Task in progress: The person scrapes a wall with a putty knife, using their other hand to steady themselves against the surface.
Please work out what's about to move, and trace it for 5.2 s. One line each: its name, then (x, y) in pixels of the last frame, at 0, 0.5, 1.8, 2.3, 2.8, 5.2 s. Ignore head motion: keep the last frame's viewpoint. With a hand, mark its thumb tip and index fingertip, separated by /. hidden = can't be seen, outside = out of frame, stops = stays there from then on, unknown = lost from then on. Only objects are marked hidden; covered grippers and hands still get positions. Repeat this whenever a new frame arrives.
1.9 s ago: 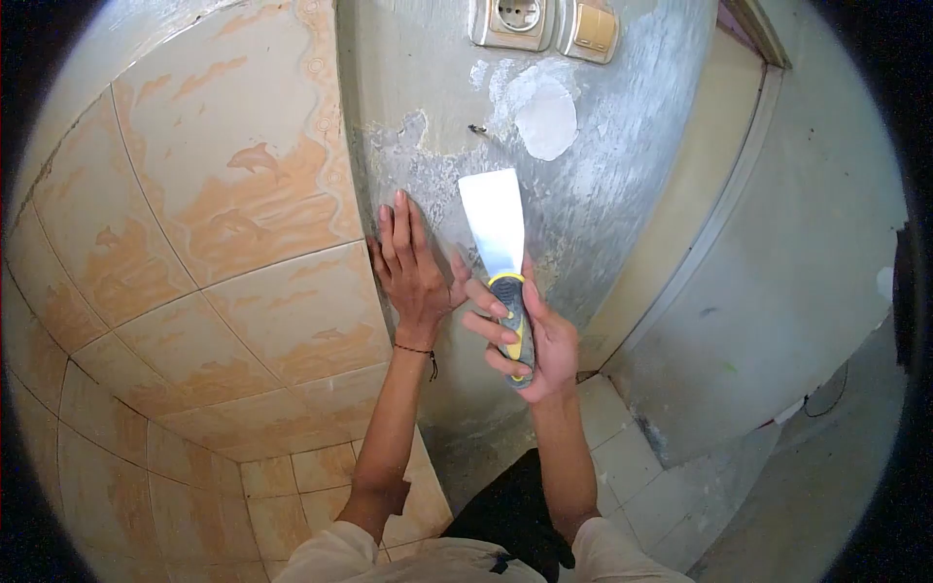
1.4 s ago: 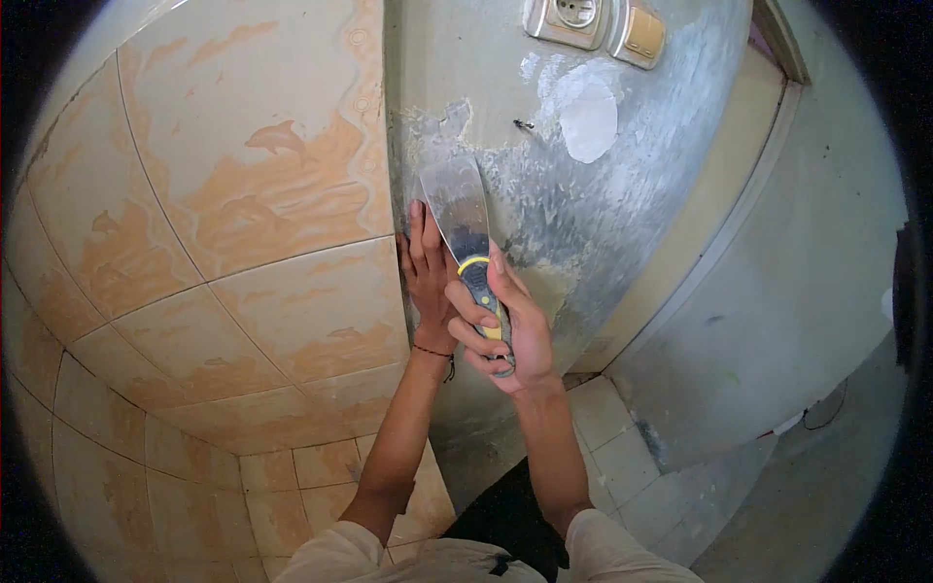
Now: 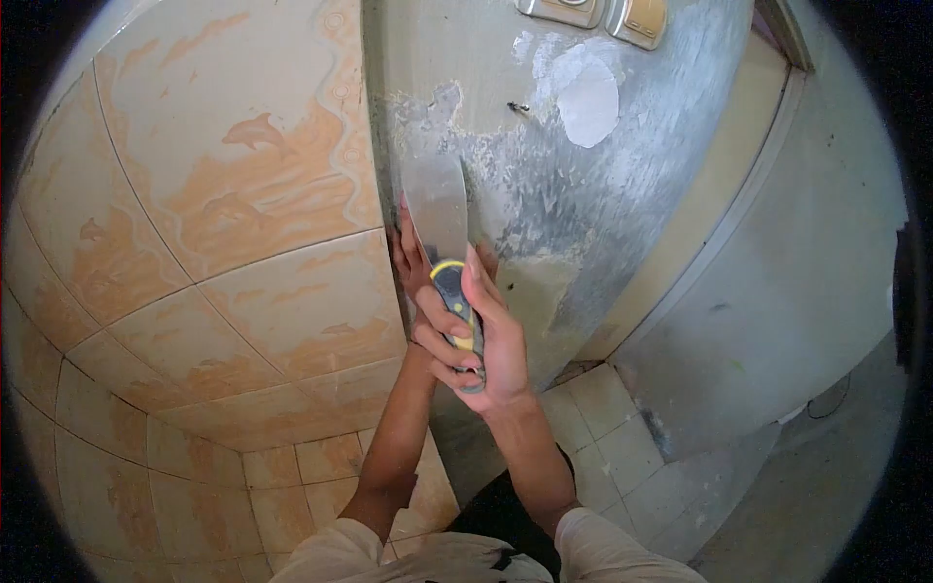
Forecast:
right hand: (478, 258)/(447, 257) (481, 262)/(447, 236) (482, 260)/(451, 232) (480, 258)/(454, 243) (484, 259)/(453, 229) (482, 252)/(452, 227)

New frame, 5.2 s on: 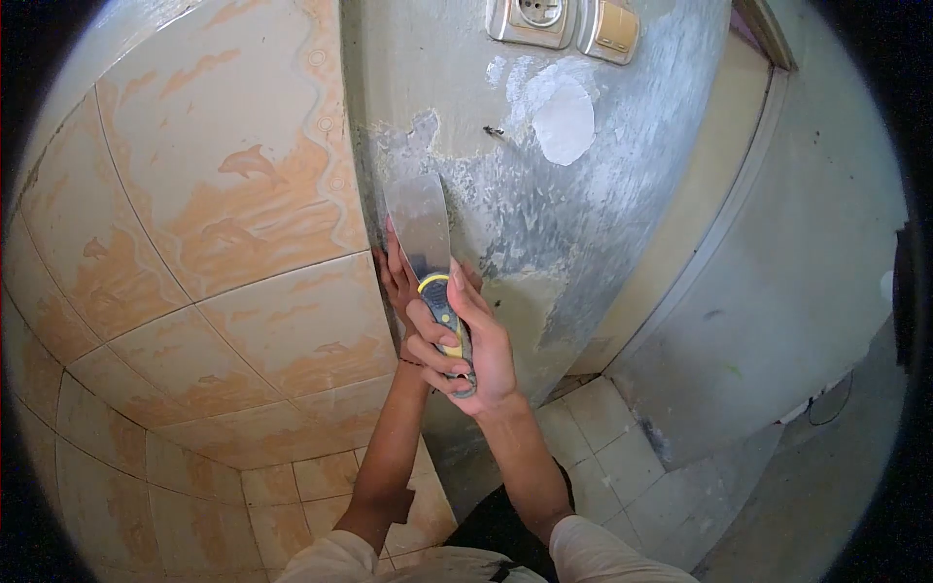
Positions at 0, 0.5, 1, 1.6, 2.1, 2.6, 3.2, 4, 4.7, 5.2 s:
putty knife with gray and yellow handle: (433, 275) (433, 273) (436, 268) (442, 277) (469, 292) (474, 272) (443, 268) stops
right hand: (460, 272)/(431, 248) (461, 269)/(427, 244) (464, 265)/(429, 246) (471, 272)/(447, 310) (474, 306)/(471, 285) (484, 298)/(487, 248) (442, 293)/(450, 238) (443, 302)/(451, 247) (453, 298)/(465, 243) (449, 291)/(461, 238)

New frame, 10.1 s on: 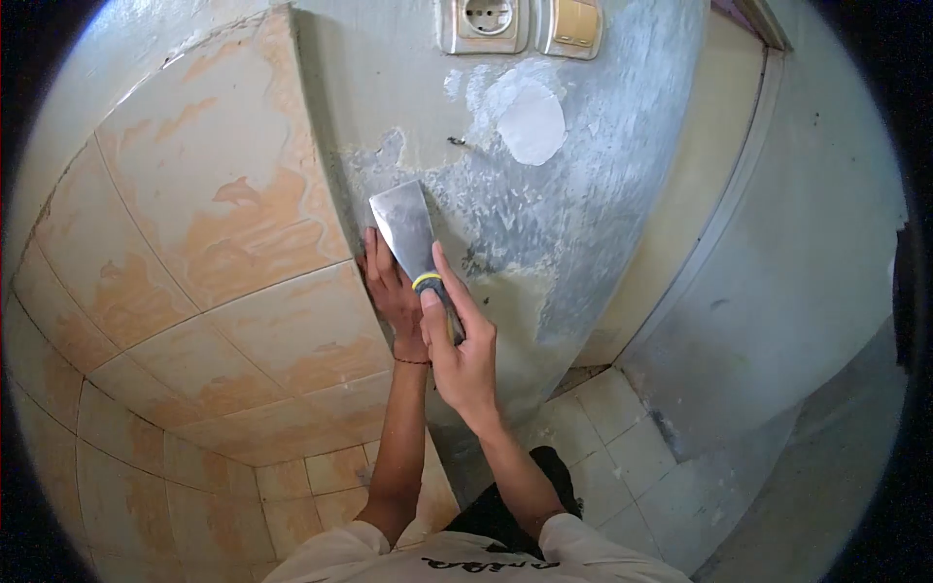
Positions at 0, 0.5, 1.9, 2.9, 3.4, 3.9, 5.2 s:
putty knife with gray and yellow handle: (426, 275) (444, 265) (432, 261) (417, 270) (422, 265) (423, 263) (527, 240)
left hand: (421, 254)/(399, 231) (415, 251)/(392, 230) (403, 251)/(385, 233) (414, 260)/(388, 240) (417, 259)/(386, 237) (405, 261)/(389, 242) (443, 231)/(398, 200)
right hand: (428, 297)/(441, 248) (451, 286)/(457, 236) (452, 246)/(410, 233) (440, 256)/(403, 243) (446, 251)/(405, 240) (444, 250)/(403, 235) (549, 230)/(508, 232)

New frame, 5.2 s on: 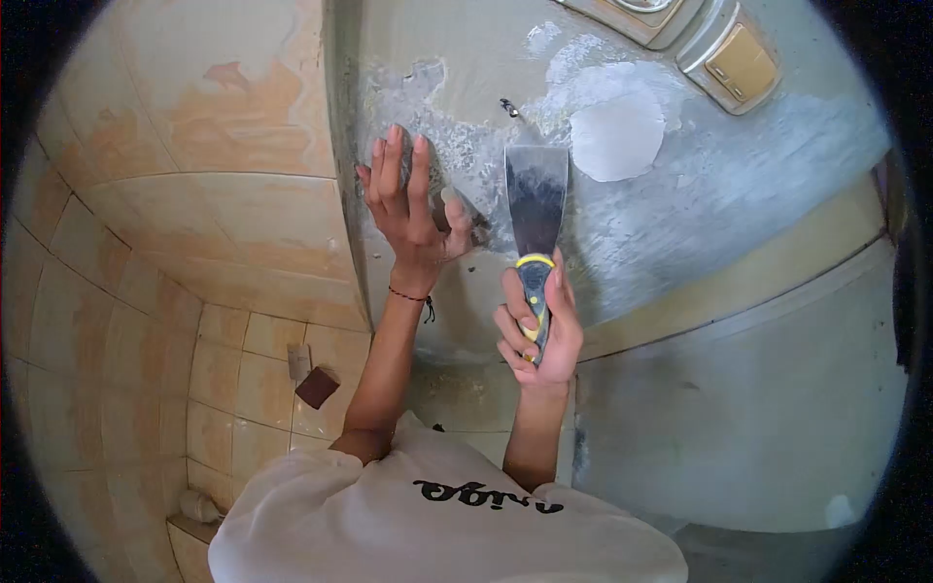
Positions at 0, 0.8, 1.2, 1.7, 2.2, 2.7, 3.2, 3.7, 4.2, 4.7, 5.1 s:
putty knife with gray and yellow handle: (535, 258) (507, 255) (503, 250) (501, 243) (503, 241) (518, 244) (529, 249) (521, 252) (518, 250) (520, 250) (542, 241)
right hand: (564, 264)/(521, 235) (535, 259)/(501, 226) (532, 260)/(496, 212) (533, 253)/(493, 211) (533, 251)/(499, 211) (546, 251)/(519, 207) (556, 256)/(529, 211) (553, 263)/(528, 220) (551, 263)/(523, 216) (551, 262)/(528, 214) (573, 254)/(542, 212)

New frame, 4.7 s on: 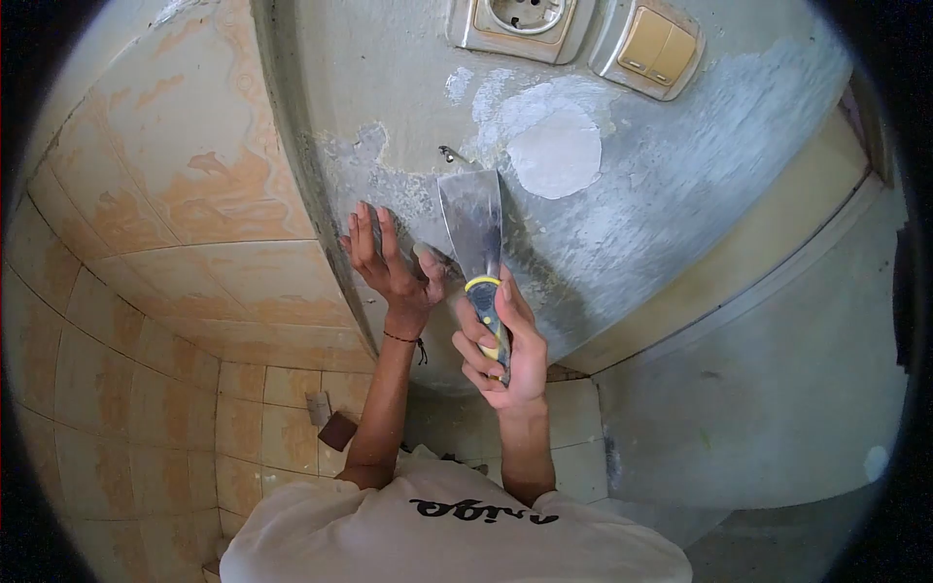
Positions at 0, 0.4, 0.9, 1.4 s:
putty knife with gray and yellow handle: (483, 278) (502, 267) (504, 282) (506, 288)
right hand: (512, 284)/(486, 245) (532, 274)/(499, 240) (534, 282)/(494, 259) (535, 292)/(500, 291)

